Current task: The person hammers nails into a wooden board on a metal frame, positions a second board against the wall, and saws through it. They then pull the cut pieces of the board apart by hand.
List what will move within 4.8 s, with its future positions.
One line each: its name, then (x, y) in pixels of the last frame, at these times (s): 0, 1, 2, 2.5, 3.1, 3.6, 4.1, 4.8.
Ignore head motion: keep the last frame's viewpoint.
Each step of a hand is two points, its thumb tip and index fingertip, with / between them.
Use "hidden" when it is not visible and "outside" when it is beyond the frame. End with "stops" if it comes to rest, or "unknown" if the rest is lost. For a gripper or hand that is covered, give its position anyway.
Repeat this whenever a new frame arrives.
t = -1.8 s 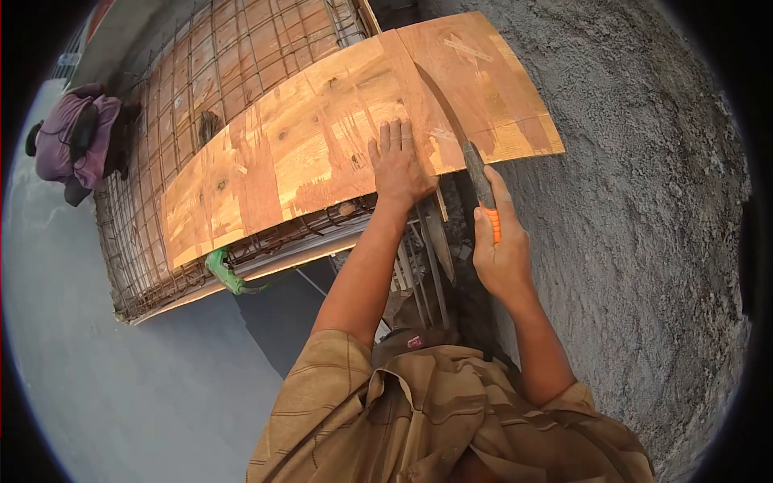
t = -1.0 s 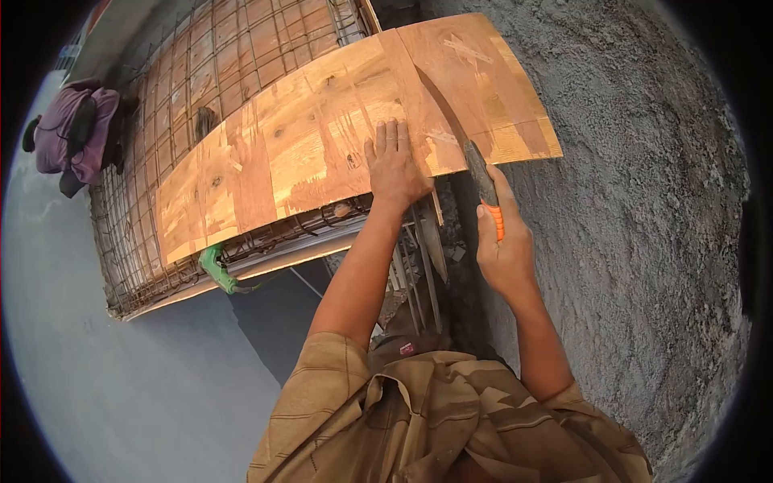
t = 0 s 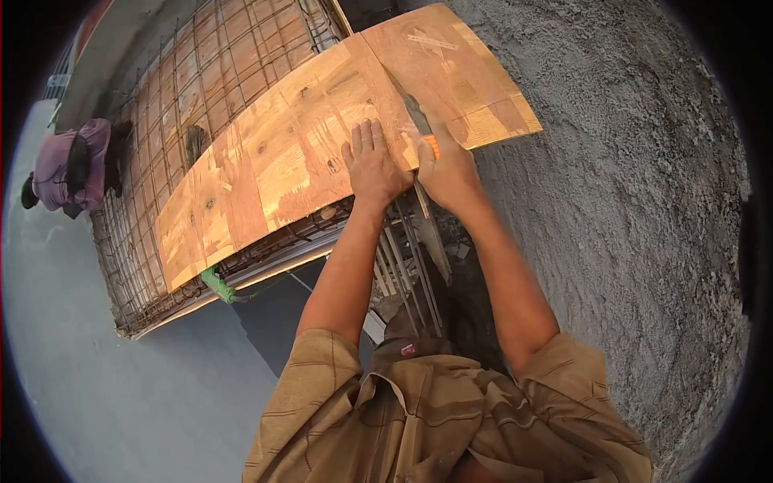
curved hand saw with orange handle: (415, 115) (425, 127) (428, 136) (465, 205) (412, 118) (459, 205) (453, 177) (470, 213)
right hand: (428, 158)/(438, 122) (433, 159)/(441, 124) (441, 187)/(453, 150) (475, 248)/(484, 201) (428, 156)/(436, 123) (459, 233)/(471, 182) (463, 223)/(474, 177) (475, 263)/(487, 217)

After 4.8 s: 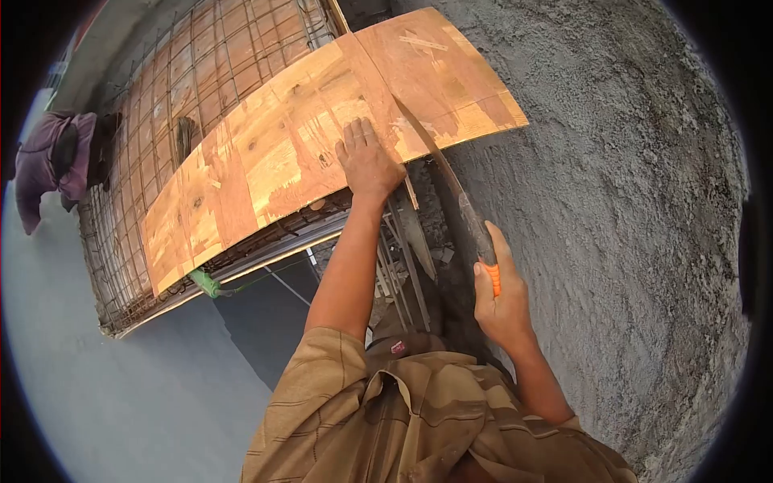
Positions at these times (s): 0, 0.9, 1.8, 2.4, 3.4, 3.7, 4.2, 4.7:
curved hand saw with orange handle: (463, 197) (428, 136) (451, 185) (429, 145) (468, 245) (447, 194) (540, 292) (306, 272)
long plywood board: (266, 159) (268, 159) (267, 159) (269, 156) (269, 155) (269, 159) (249, 164) (249, 164)
left hand: (391, 156)/(361, 118) (395, 163)/(361, 123) (392, 157)/(361, 120) (392, 157)/(362, 121) (390, 160)/(361, 123) (389, 156)/(361, 119) (399, 238)/(388, 214) (348, 370)/(348, 366)
right hand: (468, 246)/(479, 201) (447, 192)/(457, 156) (467, 244)/(476, 203) (454, 214)/(463, 175) (468, 285)/(481, 250) (459, 261)/(471, 229) (545, 392)/(559, 359) (364, 280)/(364, 280)

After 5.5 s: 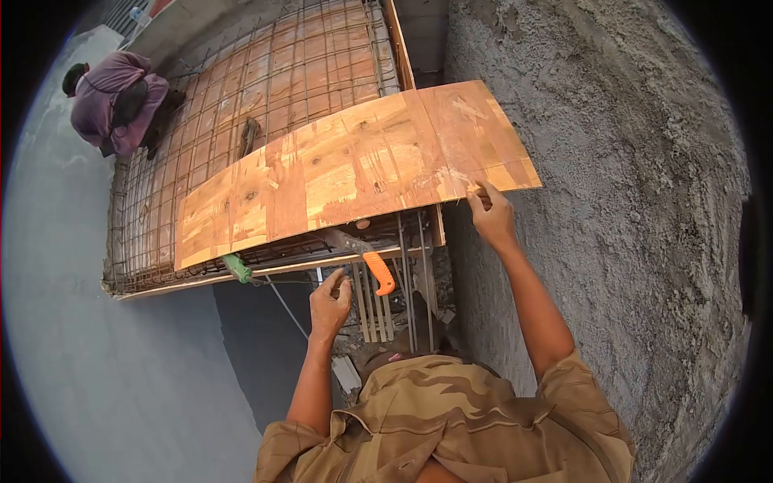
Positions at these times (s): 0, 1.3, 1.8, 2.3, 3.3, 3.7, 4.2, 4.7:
short plywood piece: (481, 135) (461, 149) (449, 156) (471, 124) (568, 239) (553, 254) (570, 251) (570, 241)
left hand: (350, 284)/(341, 271) (405, 217)/(381, 173) (401, 217)/(379, 174) (404, 214)/(380, 172) (496, 310)/(496, 296) (451, 335)/(452, 343) (348, 373)/(347, 373) (436, 312)/(410, 294)
right hand: (468, 194)/(477, 181) (491, 152)/(505, 169) (475, 160)/(478, 175) (501, 134)/(521, 129) (585, 303)/(589, 305) (569, 315)/(568, 312) (566, 321)/(566, 318) (574, 291)/(572, 282)

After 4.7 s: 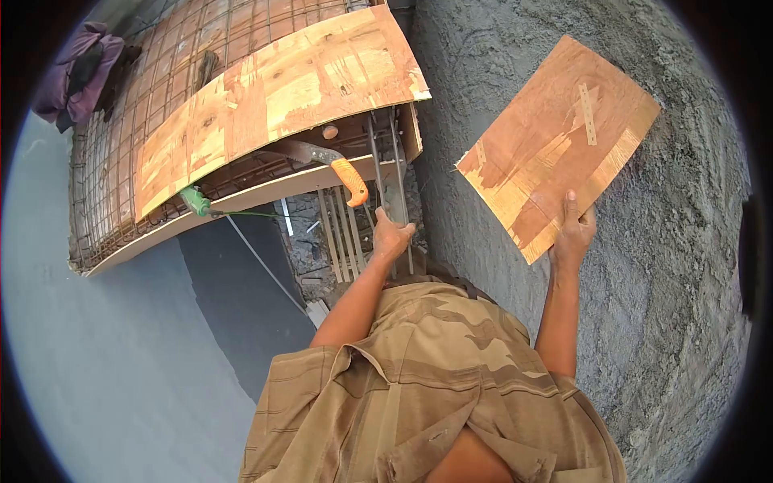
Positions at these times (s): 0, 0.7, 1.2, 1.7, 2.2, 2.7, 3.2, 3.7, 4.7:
short plywood piece: (559, 147) (370, 22) (303, 65) (304, 65) (307, 68) (308, 56) (309, 54) (308, 62) outside
left hand: (414, 226)/(384, 209) (412, 268)/(383, 240) (412, 262)/(390, 244) (419, 249)/(404, 247) (407, 206)/(386, 207) (403, 175)/(392, 178) (404, 175)/(390, 180) (403, 171)/(391, 178) (259, 49)/(263, 52)
right hand: (572, 191)/(567, 185) (379, 37)/(385, 36) (315, 61)/(325, 60) (315, 64)/(326, 66) (315, 64)/(324, 58) (322, 57)/(321, 67) (320, 60)/(321, 67) (322, 65)/(330, 69) outside

